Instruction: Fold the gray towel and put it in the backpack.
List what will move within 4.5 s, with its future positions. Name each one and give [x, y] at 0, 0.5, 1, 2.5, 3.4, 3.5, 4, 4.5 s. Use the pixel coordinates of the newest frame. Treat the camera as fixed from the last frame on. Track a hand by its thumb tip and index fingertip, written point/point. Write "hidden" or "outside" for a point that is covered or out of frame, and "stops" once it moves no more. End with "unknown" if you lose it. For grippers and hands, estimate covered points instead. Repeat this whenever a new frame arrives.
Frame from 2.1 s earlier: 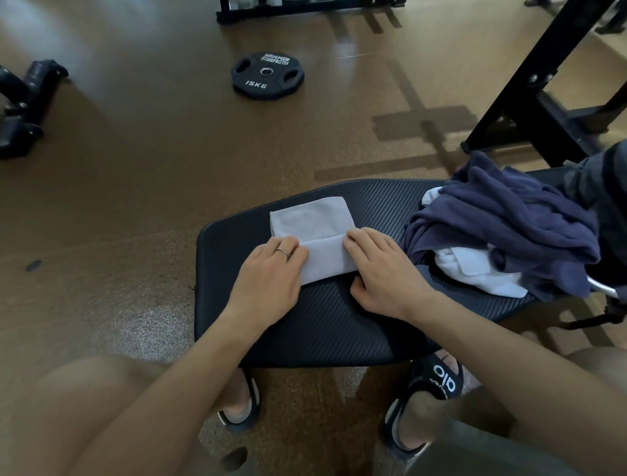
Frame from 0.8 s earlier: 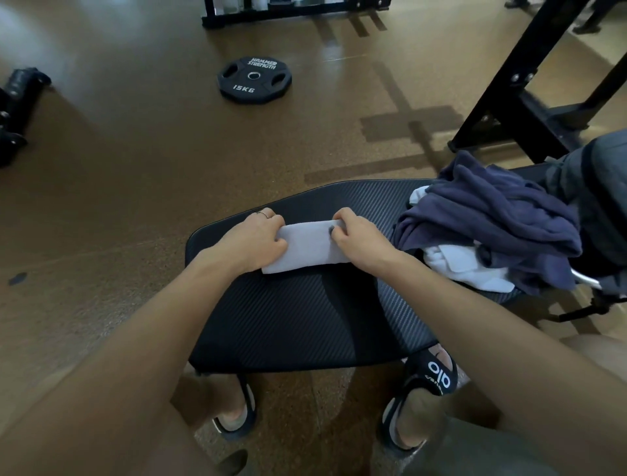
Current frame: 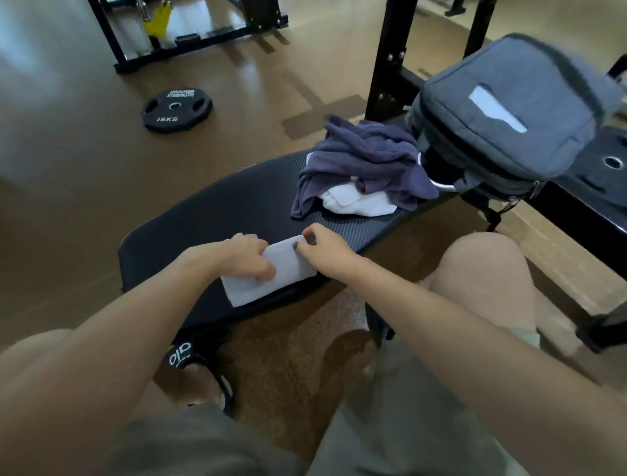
light gray towel: [275, 270] [353, 218] [427, 174] [461, 197] [466, 187] [472, 176] [502, 127] [505, 131]
gray backpack: [509, 116] [509, 116] [509, 116] [515, 99] [509, 93] [511, 90] [510, 89] [505, 90]
left hand: [270, 273]/[264, 267] [349, 225]/[340, 216] [416, 174]/[416, 167] [457, 185]/[456, 181] [454, 174]/[472, 166] [457, 169]/[464, 165] [478, 116]/[490, 109] [494, 126]/[508, 112]
right hand: [296, 239]/[302, 238] [372, 195]/[368, 202] [475, 150]/[456, 165] [565, 60]/[538, 79] outside outside/[591, 5] [608, 0]/[590, 4] [592, 12]/[578, 14]

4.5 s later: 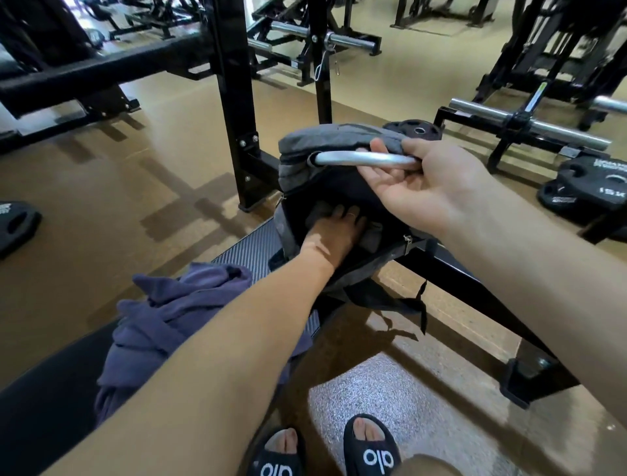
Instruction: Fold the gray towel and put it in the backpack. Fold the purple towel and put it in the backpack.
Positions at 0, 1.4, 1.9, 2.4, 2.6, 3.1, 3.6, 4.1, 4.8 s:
gray backpack: [348, 196] [363, 190] stops
purple towel: [171, 324] [208, 347] [140, 377] outside outside outside outside outside outside
left hand: [351, 231]/[361, 212] [184, 363]/[178, 338] [139, 390]/[130, 318] outside outside outside outside outside outside
right hand: [395, 140]/[383, 140] [232, 349]/[242, 323] [134, 384]/[121, 351] [15, 436]/[36, 399] outside outside outside outside outside

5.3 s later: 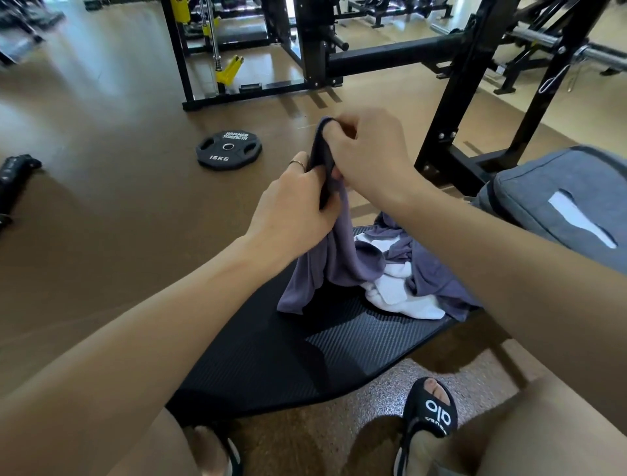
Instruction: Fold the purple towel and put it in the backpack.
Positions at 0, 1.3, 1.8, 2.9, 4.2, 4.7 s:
purple towel: [331, 240] [296, 213] [281, 233] [268, 200] [283, 316] [273, 291]
left hand: [339, 190]/[328, 188] [260, 194]/[247, 196] [219, 216]/[185, 227] [159, 154]/[153, 155] [236, 395]/[236, 392] [254, 333]/[244, 331]
right hand: [333, 122]/[333, 152] [370, 132]/[356, 128] [382, 135]/[364, 134] [380, 121]/[363, 115] [374, 356]/[373, 349] [262, 337]/[247, 327]

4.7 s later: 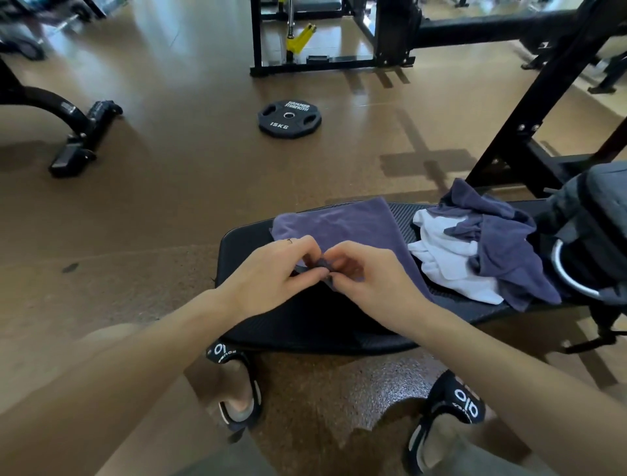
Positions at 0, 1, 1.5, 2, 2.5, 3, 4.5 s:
purple towel: [348, 236] [369, 226] [370, 200] [342, 163] [332, 157] [341, 160] [322, 269]
left hand: [324, 271]/[315, 268] [300, 222]/[308, 217] [273, 197]/[278, 192] [238, 121]/[248, 112] [228, 113]/[233, 110] [237, 126]/[240, 123] [250, 331]/[251, 335]
right hand: [331, 276]/[321, 263] [407, 172]/[395, 161] [451, 123]/[444, 122] [463, 88]/[462, 88] [440, 94]/[442, 93] [445, 87]/[446, 83] [411, 317]/[407, 315]

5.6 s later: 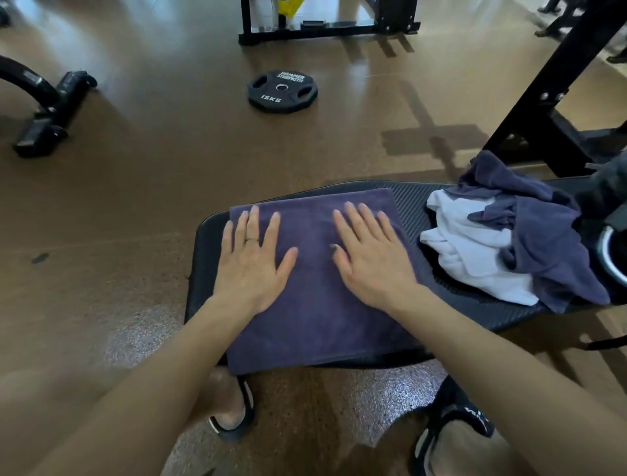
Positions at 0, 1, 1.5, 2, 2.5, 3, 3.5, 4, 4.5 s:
purple towel: [318, 280] [320, 277] [320, 276] [290, 278] [277, 294] [274, 289] [284, 286] stops
left hand: [292, 247]/[275, 212] [420, 360]/[415, 328] [409, 360]/[412, 354] [314, 339]/[296, 354] [252, 371]/[260, 384] [218, 261]/[213, 272] [239, 212]/[237, 213] [234, 208]/[235, 204] [239, 206]/[238, 203]
right hand: [337, 244]/[341, 211] [389, 201]/[391, 196] [389, 196]/[391, 190] [333, 162]/[333, 153] [236, 209]/[241, 200] [299, 197]/[294, 186] [309, 207]/[304, 189] [308, 207]/[304, 193] [305, 203]/[299, 198]

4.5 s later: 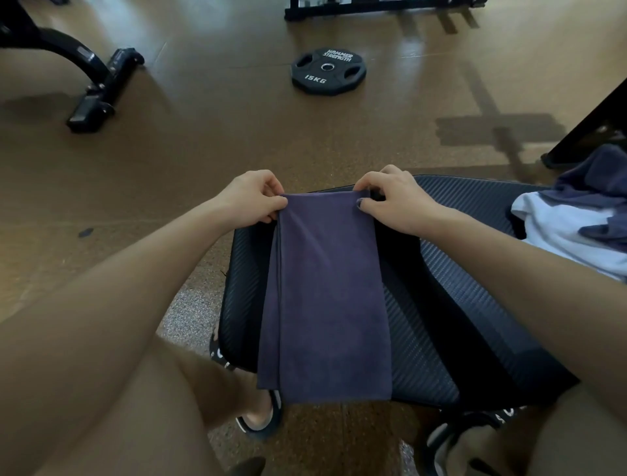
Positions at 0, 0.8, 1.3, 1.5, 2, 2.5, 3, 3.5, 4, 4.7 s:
purple towel: [328, 294] [325, 286] [320, 291] [320, 292] [322, 291] [319, 291] [312, 291] [312, 289] [307, 287] [308, 285]
left hand: [284, 198]/[282, 194] [293, 192]/[284, 185] [291, 257]/[276, 236] [294, 277]/[271, 260] [289, 274]/[281, 265] [274, 298]/[272, 298] [274, 290]/[258, 297] [278, 269]/[268, 278] [261, 250]/[258, 257] [276, 226]/[269, 233]
right hand: [360, 199]/[353, 192] [367, 202]/[371, 178] [339, 283]/[339, 237] [341, 290]/[341, 245] [347, 297]/[348, 246] [344, 302]/[342, 252] [334, 291]/[336, 249] [331, 274]/[331, 232] [333, 262]/[336, 221] [328, 244]/[336, 203]

